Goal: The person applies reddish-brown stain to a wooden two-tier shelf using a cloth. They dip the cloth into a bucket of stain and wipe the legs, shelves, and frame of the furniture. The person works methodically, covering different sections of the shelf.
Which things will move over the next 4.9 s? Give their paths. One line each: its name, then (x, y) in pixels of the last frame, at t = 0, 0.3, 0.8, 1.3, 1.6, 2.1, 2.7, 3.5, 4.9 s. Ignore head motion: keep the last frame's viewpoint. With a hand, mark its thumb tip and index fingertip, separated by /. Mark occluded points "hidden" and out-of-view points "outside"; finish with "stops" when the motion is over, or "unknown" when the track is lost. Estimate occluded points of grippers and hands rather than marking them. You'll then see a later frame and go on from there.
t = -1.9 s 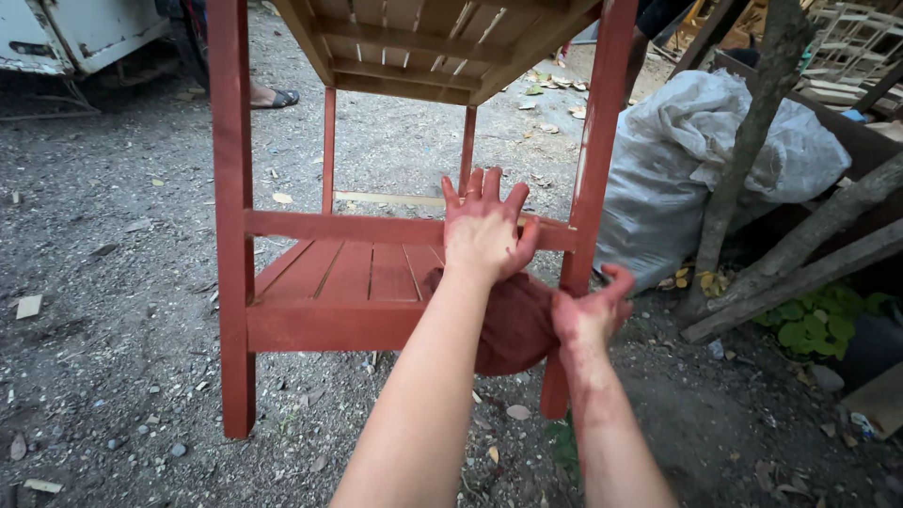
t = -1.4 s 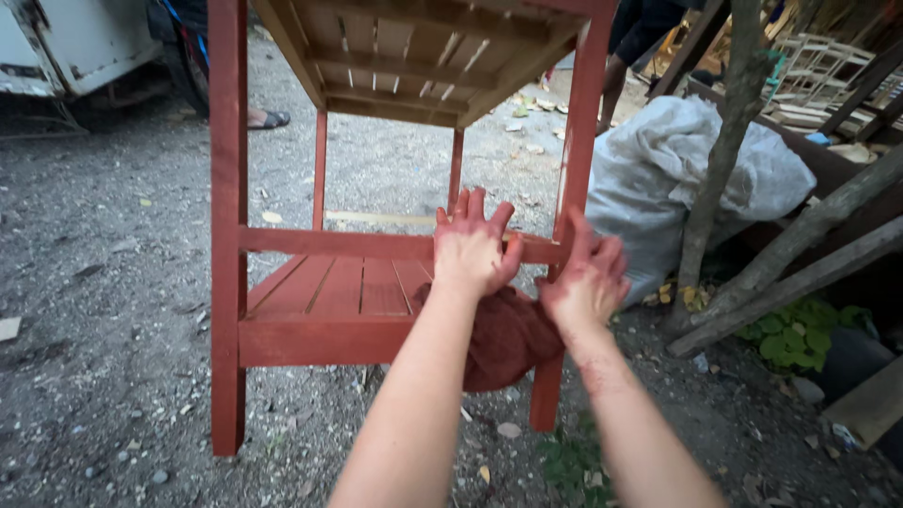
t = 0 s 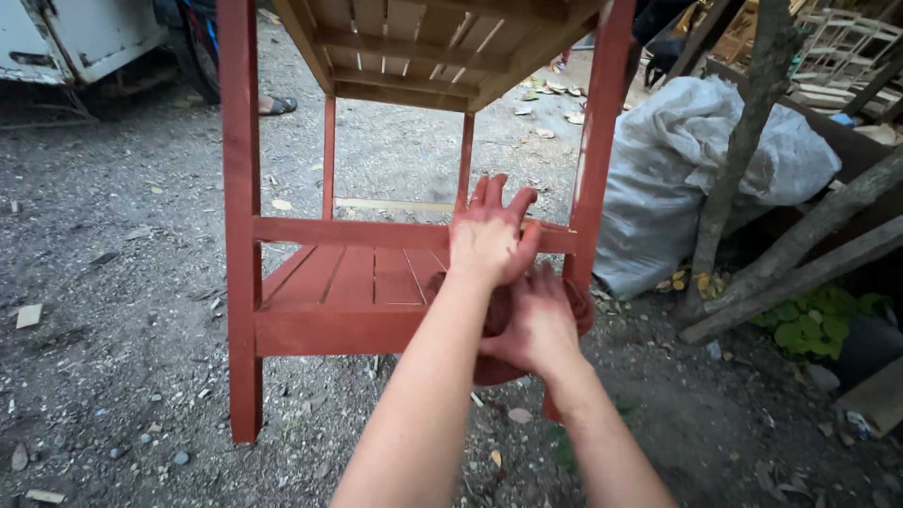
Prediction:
reddish-brown stained cloth: (502, 322) (522, 314) (593, 331) (705, 258) (604, 223) (562, 234) (570, 139) (593, 361) (623, 296)
left hand: (534, 229)/(530, 194) (531, 227)/(526, 197) (529, 226)/(525, 198) (535, 225)/(528, 198) (509, 212)/(488, 176) (510, 205)/(481, 177) (503, 212)/(488, 174) (505, 202)/(495, 165) (512, 206)/(497, 168)
right hand: (480, 333)/(509, 273) (434, 323)/(439, 299) (638, 367)/(609, 324) (746, 244)/(783, 200) (620, 216)/(658, 167) (560, 220)/(577, 193) (579, 133)/(583, 115) (591, 331)/(595, 304) (622, 274)/(617, 221)

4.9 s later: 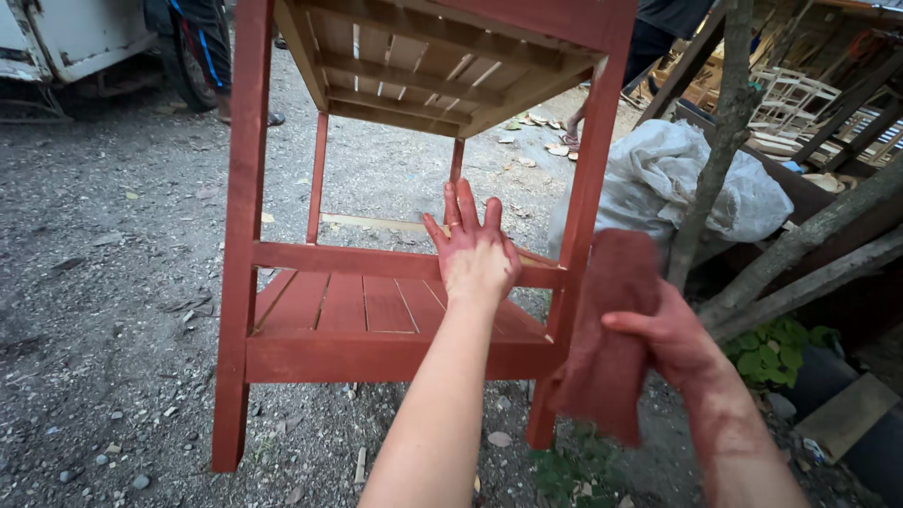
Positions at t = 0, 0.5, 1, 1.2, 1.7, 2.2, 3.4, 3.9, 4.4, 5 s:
reddish-brown stained cloth: (610, 336) (580, 328) (547, 327) (577, 356) (590, 422) (623, 460) (537, 355) (532, 372) (530, 372) (537, 376)
right hand: (611, 315)/(606, 262) (573, 303)/(579, 273) (553, 331)/(554, 318) (570, 331)/(572, 309) (582, 388)/(576, 352) (598, 409)/(571, 372) (570, 318)/(592, 304) (559, 329)/(599, 289) (555, 335)/(620, 278) (579, 363)/(627, 321)

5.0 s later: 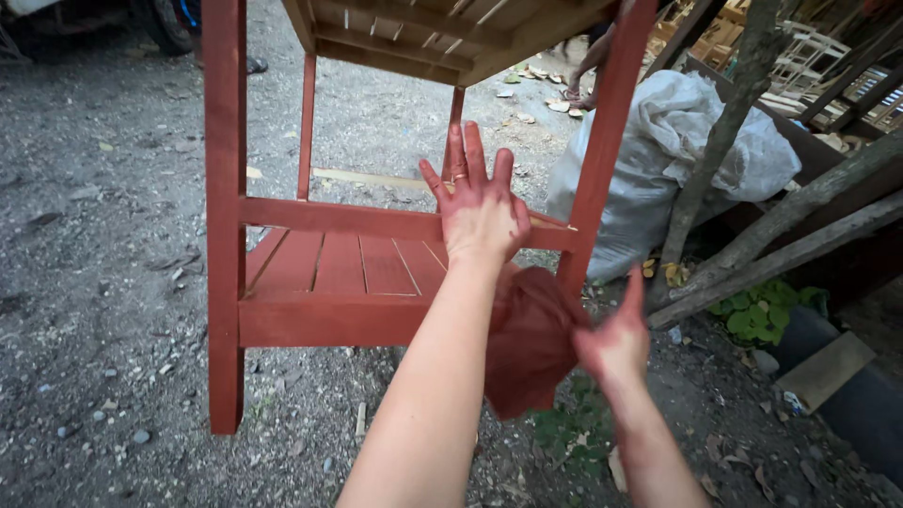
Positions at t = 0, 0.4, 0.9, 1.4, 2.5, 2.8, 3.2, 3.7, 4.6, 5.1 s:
reddish-brown stained cloth: (533, 339) (610, 390) (565, 238) (544, 390) (356, 224) (378, 244) (365, 261) (363, 256) (353, 322) (360, 322)
left hand: (514, 202)/(502, 153) (516, 197)/(505, 147) (512, 197)/(501, 144) (499, 193)/(484, 143) (171, 234)/(171, 218) (183, 239)/(181, 224) (190, 237)/(177, 222) (184, 248)/(169, 226) (218, 255)/(193, 231) (206, 268)/(182, 242)
right hand: (576, 325)/(628, 283) (690, 323)/(656, 311) (574, 220)/(607, 200) (567, 370)/(582, 361) (257, 209)/(259, 177) (343, 276)/(314, 258) (273, 289)/(257, 277) (291, 274)/(259, 274) (361, 340)/(349, 289) (361, 360)/(348, 317)

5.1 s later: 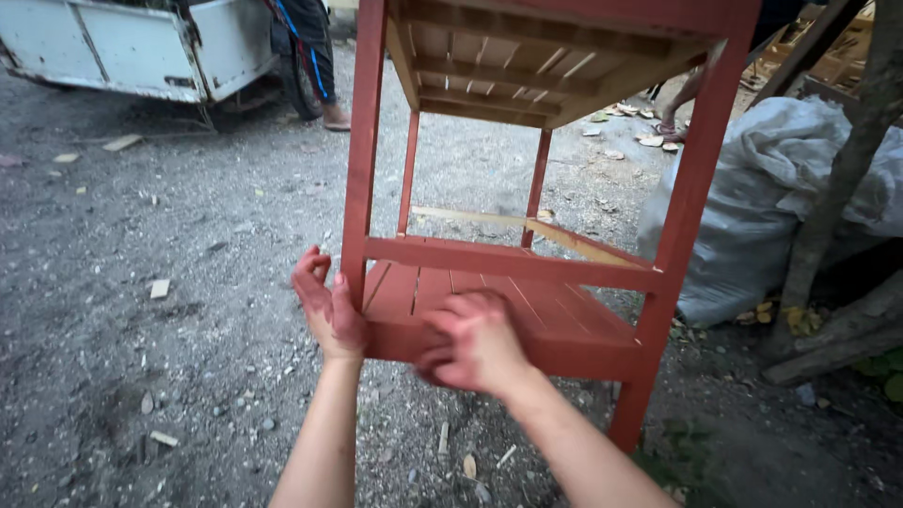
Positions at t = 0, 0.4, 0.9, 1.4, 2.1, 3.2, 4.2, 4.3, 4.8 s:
reddish-brown stained cloth: (454, 336) (556, 251) (483, 272) (481, 305) (595, 179) (617, 221) (653, 233) (652, 269) (551, 337)
left hand: (338, 278)/(322, 257) (345, 271)/(325, 249) (455, 237)/(446, 195) (504, 101)/outside (580, 120)/(562, 69) (594, 125)/(582, 84) (587, 136)/(590, 73) (584, 139)/(592, 71) (580, 136)/(591, 65)
right hand: (455, 371)/(445, 330) (545, 294)/(530, 240) (506, 296)/(497, 240) (509, 319)/(483, 281) (602, 214)/(585, 202) (614, 237)/(615, 231) (636, 274)/(629, 257) (621, 315)/(611, 299) (563, 350)/(556, 307)

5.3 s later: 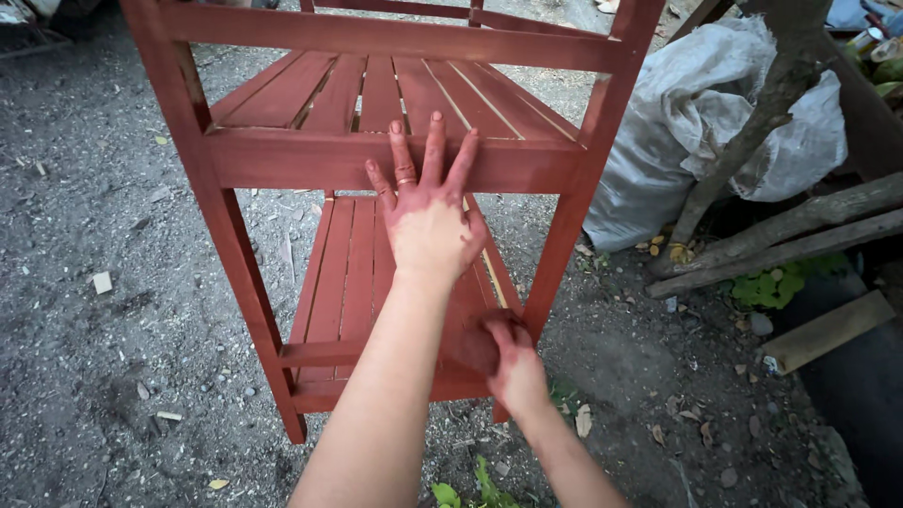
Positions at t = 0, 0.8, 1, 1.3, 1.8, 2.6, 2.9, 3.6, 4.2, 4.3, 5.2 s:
reddish-brown stained cloth: (477, 341) (463, 339) (460, 334) (470, 340) (501, 381) (479, 362) (488, 342) (517, 272) (432, 238) (434, 258) (389, 265)
left hand: (461, 202)/(473, 125) (457, 221)/(471, 130) (456, 220)/(470, 131) (456, 211)/(469, 126) (457, 211)/(471, 124) (455, 208)/(472, 124) (437, 224)/(471, 133) (447, 258)/(473, 172) (360, 281)/(350, 262) (336, 286)/(320, 275) (330, 240)/(332, 256)
right hand: (493, 368)/(489, 325) (491, 366)/(481, 315) (492, 356)/(480, 312) (503, 352)/(484, 326) (533, 409)/(517, 362) (506, 377)/(493, 341) (368, 361)/(380, 326) (519, 293)/(538, 249) (474, 245)/(445, 190) (479, 265)/(450, 212) (444, 253)/(385, 205)

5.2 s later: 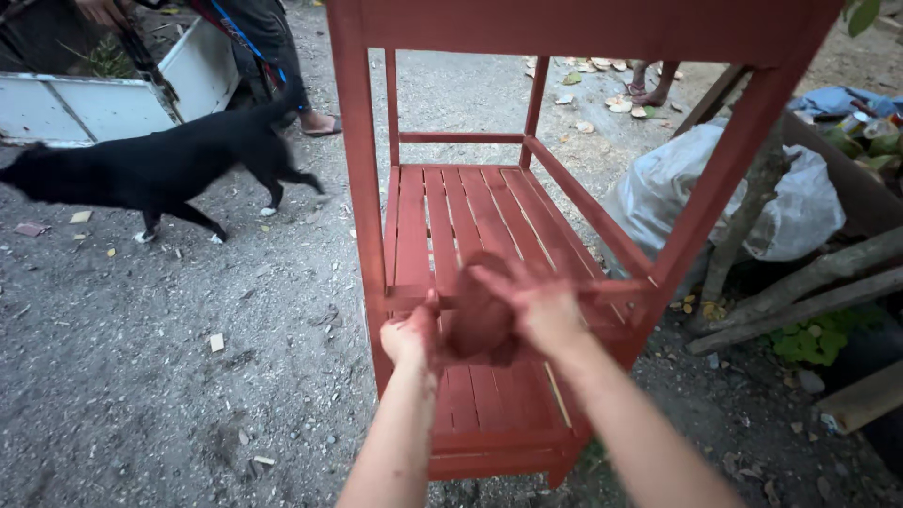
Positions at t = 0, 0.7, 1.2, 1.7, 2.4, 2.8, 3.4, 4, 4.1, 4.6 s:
reddish-brown stained cloth: (481, 310) (512, 295) (451, 285) (487, 287) (498, 304) (649, 290) (610, 241) (465, 257) (458, 266) (458, 330)
red slatted wooden shelf unit: (477, 237) (477, 237) (477, 237) (470, 205) (476, 204) (493, 215) (473, 194) (469, 187) (465, 192) (450, 209)
left hand: (430, 297)/(428, 309) (425, 289)/(417, 302) (423, 280)/(419, 302) (410, 265)/(388, 241) (417, 290)/(398, 268) (416, 299)/(400, 273) (406, 250)/(387, 227) (431, 248)/(407, 231) (434, 254)/(412, 235) (431, 388)/(444, 351)
right hand: (520, 301)/(479, 268) (550, 302)/(511, 261) (468, 285)/(452, 251) (494, 287)/(494, 259) (491, 309)/(547, 324) (640, 295)/(676, 295) (600, 251)/(648, 253) (451, 264)/(480, 267) (441, 271)/(465, 271) (413, 296)/(479, 311)

